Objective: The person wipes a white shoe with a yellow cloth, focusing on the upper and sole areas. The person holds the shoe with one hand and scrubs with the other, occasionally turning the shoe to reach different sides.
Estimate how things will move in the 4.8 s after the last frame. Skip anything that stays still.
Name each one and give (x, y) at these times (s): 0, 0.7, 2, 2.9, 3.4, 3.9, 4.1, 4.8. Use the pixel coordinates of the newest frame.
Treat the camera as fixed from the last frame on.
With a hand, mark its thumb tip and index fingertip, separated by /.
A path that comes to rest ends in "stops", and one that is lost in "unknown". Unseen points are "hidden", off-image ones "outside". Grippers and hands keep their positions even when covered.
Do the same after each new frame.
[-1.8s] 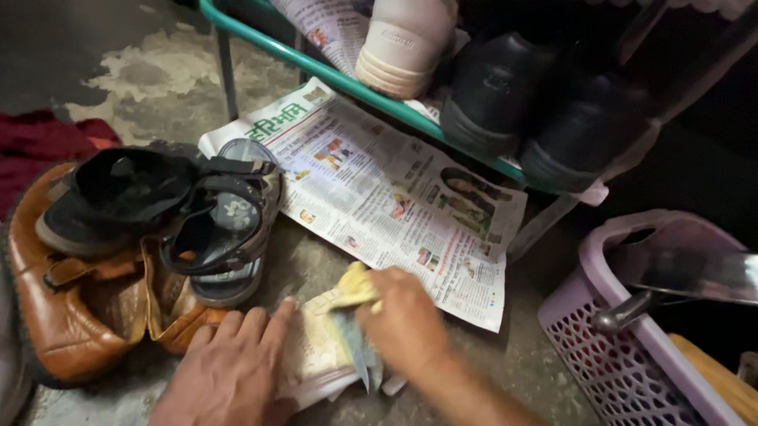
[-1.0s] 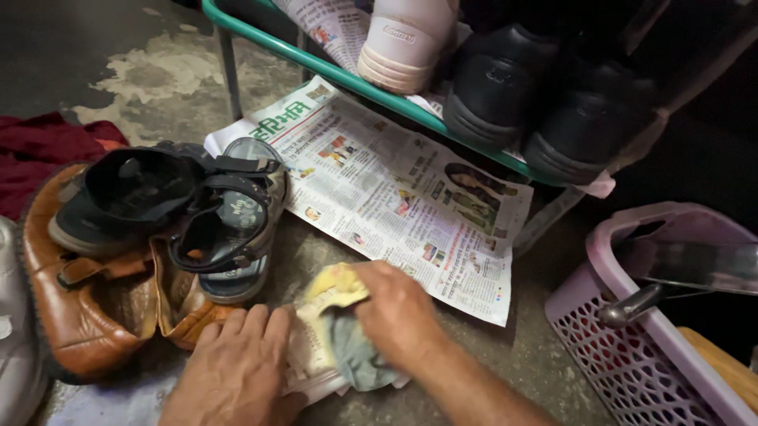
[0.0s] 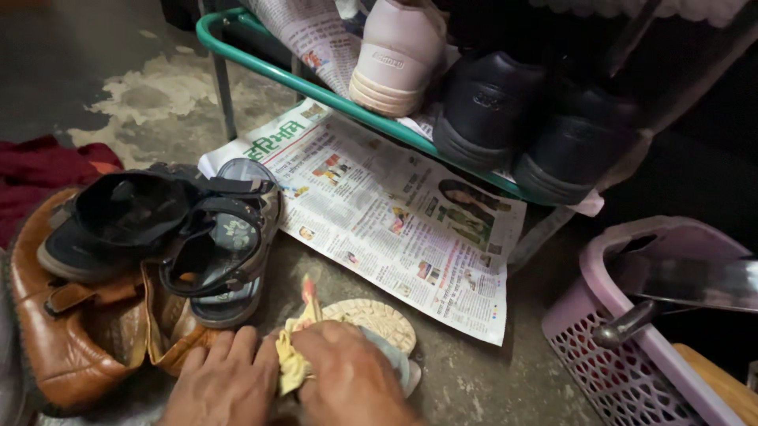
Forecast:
yellow and grey cloth: (294, 350) (354, 313) (286, 318) (243, 352) (247, 353) (277, 342) (246, 356) (321, 318)
left hand: (277, 374)/(274, 330) (287, 417)/(281, 331) (274, 397)/(252, 331) (271, 408)/(256, 331) (277, 408)/(265, 325) (282, 408)/(259, 341) (279, 408)/(266, 324) (284, 411)/(262, 336)
right hand: (324, 364)/(304, 331) (380, 317)/(367, 284) (299, 341)/(292, 304) (277, 376)/(254, 343) (271, 370)/(253, 333) (289, 347)/(280, 318) (266, 368)/(261, 330) (314, 334)/(307, 304)

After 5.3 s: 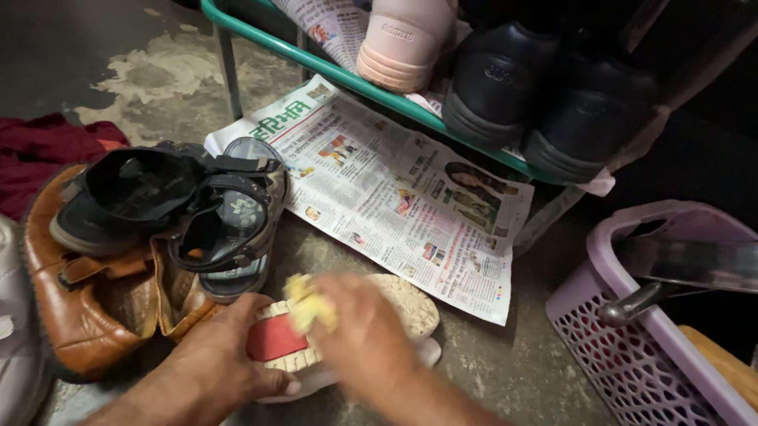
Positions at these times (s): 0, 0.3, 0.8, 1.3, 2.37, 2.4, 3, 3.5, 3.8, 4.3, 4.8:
white shoe with cream and red sole: (339, 329) (333, 334) (334, 329) (338, 325) (353, 350) (353, 350) (337, 342) (329, 336) (342, 343) (347, 339) (328, 345)
yellow and grey cloth: (308, 305) (307, 308) (313, 308) (287, 316) (244, 359) (242, 362) (322, 305) (338, 298) (277, 347) (281, 345) (334, 327)
left hand: (297, 385)/(267, 316) (289, 388)/(267, 319) (288, 381)/(262, 322) (297, 377)/(276, 313) (278, 366)/(290, 336) (279, 370)/(295, 342) (290, 389)/(279, 318) (295, 394)/(276, 326) (289, 397)/(271, 318) (289, 396)/(274, 308) (309, 392)/(306, 297)
right hand: (311, 329)/(303, 296) (327, 321)/(314, 294) (319, 323)/(311, 306) (301, 330)/(285, 308) (272, 362)/(251, 331) (268, 369)/(243, 338) (329, 316)/(330, 294) (352, 308)/(353, 289) (298, 361)/(290, 328) (300, 369)/(297, 340) (356, 347)/(345, 311)

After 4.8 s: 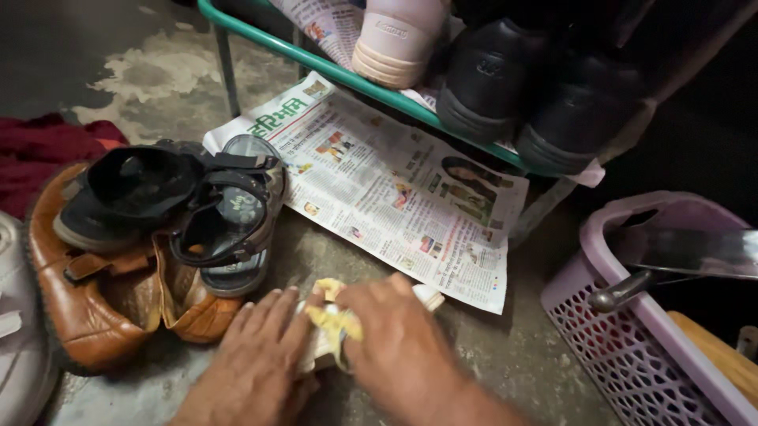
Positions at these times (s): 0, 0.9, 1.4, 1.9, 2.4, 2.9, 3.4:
white shoe with cream and red sole: (327, 336) (326, 319) (340, 324) stops
yellow and grey cloth: (332, 317) (346, 291) (370, 292) (393, 281) (386, 291) (385, 296) (378, 297)
left hand: (310, 381)/(304, 289) (315, 348)/(297, 279) (323, 352)/(310, 282) (317, 351)/(303, 282) (323, 354)/(309, 282) stops
right hand: (354, 336)/(342, 302) (367, 297)/(360, 285) (391, 300)/(383, 284) (404, 292)/(402, 278) (400, 286)/(395, 270) (397, 295)/(393, 280) (396, 295)/(386, 274)

